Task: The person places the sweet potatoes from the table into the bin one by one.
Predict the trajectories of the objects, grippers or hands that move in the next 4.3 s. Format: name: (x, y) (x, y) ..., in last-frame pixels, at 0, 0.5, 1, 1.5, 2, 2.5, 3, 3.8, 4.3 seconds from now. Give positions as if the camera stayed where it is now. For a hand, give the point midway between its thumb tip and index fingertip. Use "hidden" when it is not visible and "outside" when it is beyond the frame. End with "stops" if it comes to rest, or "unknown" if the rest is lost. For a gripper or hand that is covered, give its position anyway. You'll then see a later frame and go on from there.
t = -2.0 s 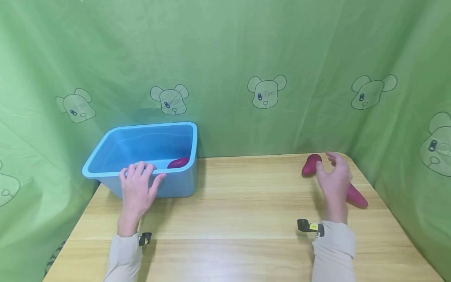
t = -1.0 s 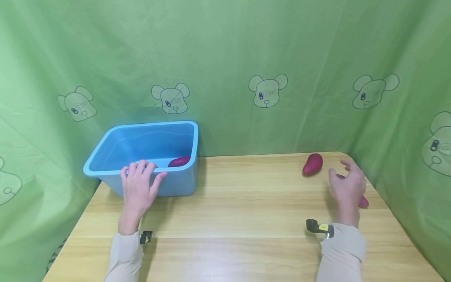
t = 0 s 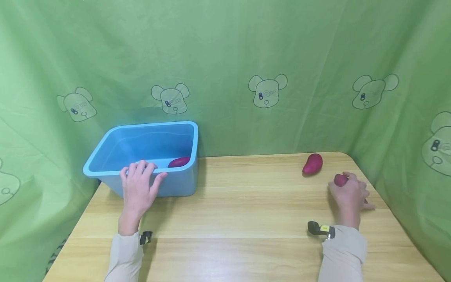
long purple sweet potato: (350, 190) (350, 190) (350, 188) (346, 184) (340, 180) (335, 177) (327, 174) (318, 170) (309, 168)
right hand: (348, 177) (351, 182) (352, 180) (348, 175) (343, 172) (337, 168) (329, 164) (322, 160) (314, 159)

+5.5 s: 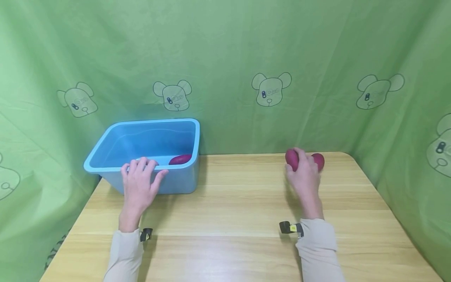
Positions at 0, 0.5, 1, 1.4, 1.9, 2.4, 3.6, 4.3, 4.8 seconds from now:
long purple sweet potato: (297, 165) (293, 165) (289, 163) (287, 162) (284, 162) (279, 160) (269, 158) (268, 157) (263, 157)
right hand: (302, 155) (297, 155) (294, 155) (291, 154) (288, 153) (282, 152) (273, 151) (271, 150) (266, 151)

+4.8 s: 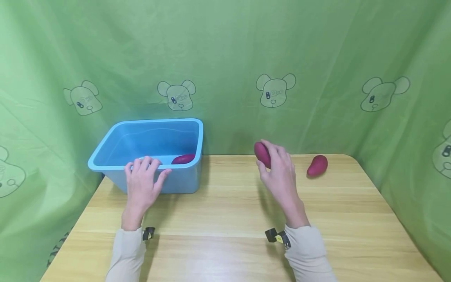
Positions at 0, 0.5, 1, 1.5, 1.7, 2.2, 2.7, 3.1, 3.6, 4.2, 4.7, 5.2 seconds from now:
long purple sweet potato: (266, 157) (260, 156) (253, 152) (248, 151) (245, 151) (239, 149) (234, 148) (231, 148) (225, 147) (218, 147) (211, 146) (205, 145)
right hand: (270, 152) (263, 150) (257, 147) (251, 146) (249, 145) (243, 144) (238, 144) (234, 144) (229, 144) (223, 143) (217, 143) (210, 142)

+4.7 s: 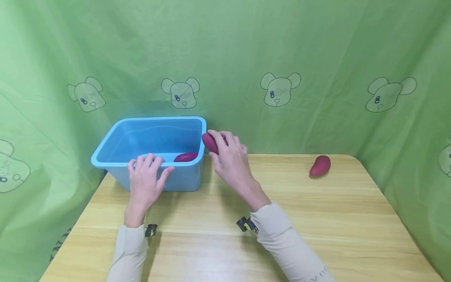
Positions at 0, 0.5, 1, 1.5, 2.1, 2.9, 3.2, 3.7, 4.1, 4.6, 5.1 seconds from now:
long purple sweet potato: (215, 145) (209, 143) (201, 142) (192, 142) (183, 142) (184, 153) stops
right hand: (221, 141) (214, 141) (205, 139) (197, 139) (188, 141) (184, 148) (187, 149) (199, 148) (209, 145) (220, 145) (230, 148)

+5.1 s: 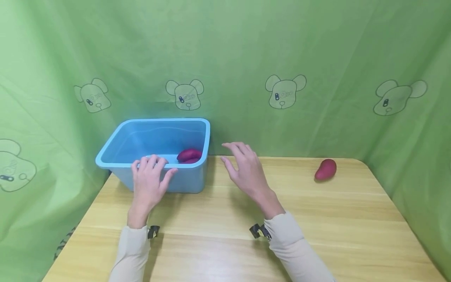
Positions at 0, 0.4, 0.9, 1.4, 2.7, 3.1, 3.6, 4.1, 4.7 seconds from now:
right hand: (234, 151) (241, 153) (249, 153) (262, 151) (299, 148) (303, 149) (314, 153) (325, 156) (333, 162)

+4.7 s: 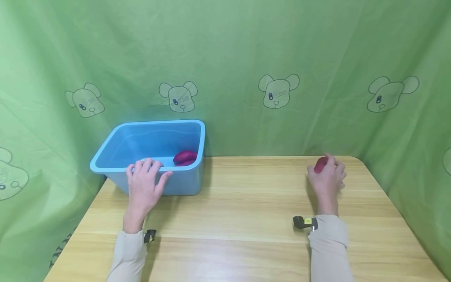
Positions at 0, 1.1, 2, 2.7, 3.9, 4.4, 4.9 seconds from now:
curved purple sweet potato: (323, 167) (322, 167) (323, 168) (321, 168) (318, 163) (315, 159) (311, 157)
right hand: (329, 160) (328, 162) (331, 166) (330, 165) (326, 160) (323, 156) (321, 154)

